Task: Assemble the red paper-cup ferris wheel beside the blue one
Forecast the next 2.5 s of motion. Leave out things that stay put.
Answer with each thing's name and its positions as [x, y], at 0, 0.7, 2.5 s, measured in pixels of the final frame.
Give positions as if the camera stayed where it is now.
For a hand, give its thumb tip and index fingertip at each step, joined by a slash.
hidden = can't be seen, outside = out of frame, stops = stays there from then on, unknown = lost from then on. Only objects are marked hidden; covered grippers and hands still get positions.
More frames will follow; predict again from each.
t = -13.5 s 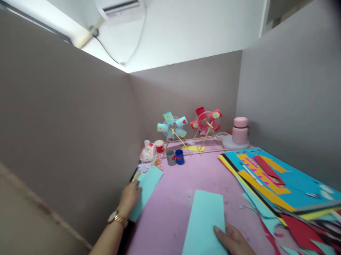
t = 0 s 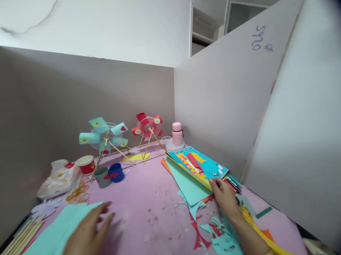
left hand: [111, 215]/[110, 207] [190, 181]/[194, 181] [188, 185]/[182, 177]
right hand: [210, 179]/[210, 187] [202, 184]/[203, 193] [204, 187]/[203, 193]

